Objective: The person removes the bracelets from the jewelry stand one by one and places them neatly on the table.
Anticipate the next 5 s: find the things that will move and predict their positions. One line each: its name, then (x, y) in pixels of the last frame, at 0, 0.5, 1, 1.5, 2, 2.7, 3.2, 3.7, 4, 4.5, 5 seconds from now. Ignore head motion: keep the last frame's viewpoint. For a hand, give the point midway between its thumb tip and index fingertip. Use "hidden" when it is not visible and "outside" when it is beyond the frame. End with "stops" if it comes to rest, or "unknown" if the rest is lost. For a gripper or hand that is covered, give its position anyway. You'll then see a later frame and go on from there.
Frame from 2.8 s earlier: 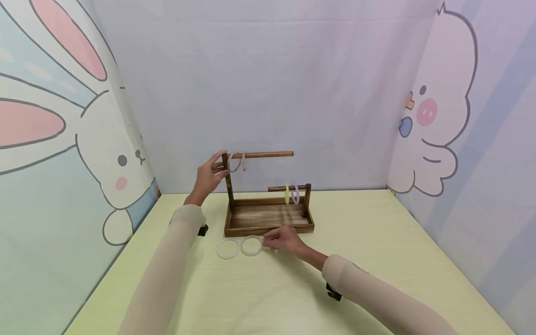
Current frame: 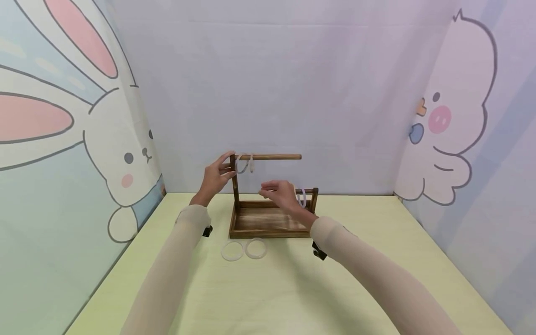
pale pink translucent bangle: (251, 164) (251, 164) (251, 164) (251, 164) (251, 163) (251, 163) (252, 163) (256, 164) (256, 164) (262, 164) (270, 164)
right hand: (259, 190) (256, 181) (254, 175) (251, 172) (250, 170) (247, 169) (249, 170) (256, 168) (259, 169) (266, 169) (274, 169)

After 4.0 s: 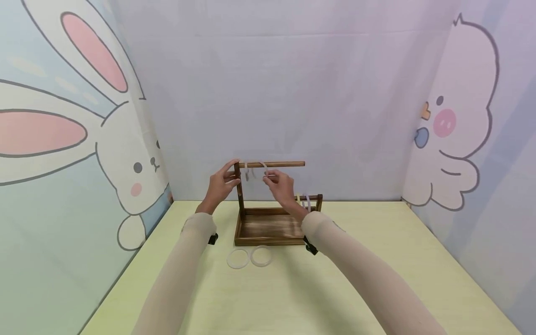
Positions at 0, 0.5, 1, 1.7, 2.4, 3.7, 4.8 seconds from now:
pale pink translucent bangle: (260, 171) (266, 171) (274, 171) (282, 172) (290, 171) (304, 172) (305, 177)
right hand: (263, 176) (270, 176) (278, 176) (286, 176) (294, 176) (310, 175) (313, 182)

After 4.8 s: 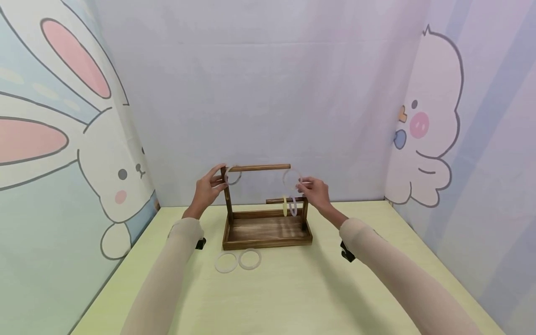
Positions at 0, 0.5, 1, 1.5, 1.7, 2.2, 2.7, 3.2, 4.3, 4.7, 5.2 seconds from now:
pale pink translucent bangle: (291, 180) (289, 183) (284, 187) (279, 194) (278, 197) (277, 210) (275, 224) (274, 236) (272, 251) (272, 253) (272, 255)
right hand: (299, 184) (297, 187) (291, 191) (286, 198) (287, 202) (286, 215) (284, 228) (284, 239) (281, 254) stops

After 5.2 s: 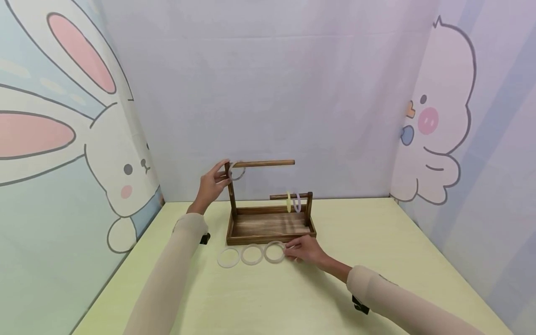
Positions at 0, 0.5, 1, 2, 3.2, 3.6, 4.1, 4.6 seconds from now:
right hand: (285, 254) (285, 256) (284, 255) (286, 254) (281, 239) (271, 226) (263, 210) (258, 198)

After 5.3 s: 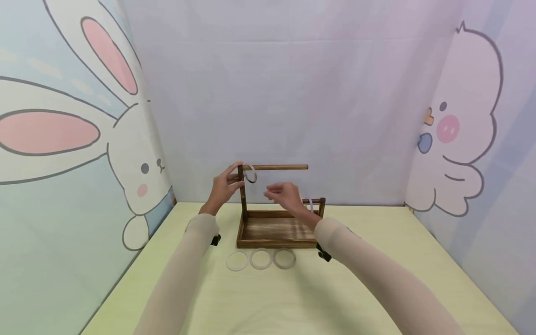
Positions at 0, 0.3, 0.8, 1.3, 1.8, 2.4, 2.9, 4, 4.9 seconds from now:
white and brown marbled bangle: (251, 174) (251, 174) (251, 174) (251, 174) (250, 174) (251, 173) (255, 174) (273, 174) (288, 174)
right hand: (264, 192) (262, 188) (259, 183) (254, 180) (253, 177) (254, 177) (259, 178) (278, 179) (294, 180)

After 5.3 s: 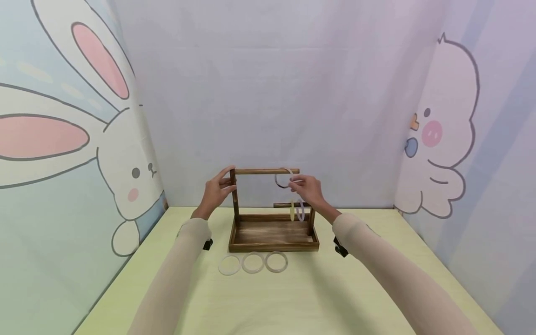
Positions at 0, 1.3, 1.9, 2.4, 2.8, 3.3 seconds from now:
white and brown marbled bangle: (284, 178) (297, 178) (304, 179) (303, 183) (299, 187) (297, 199)
right hand: (289, 183) (305, 181) (313, 182) (311, 186) (309, 189) (308, 200)

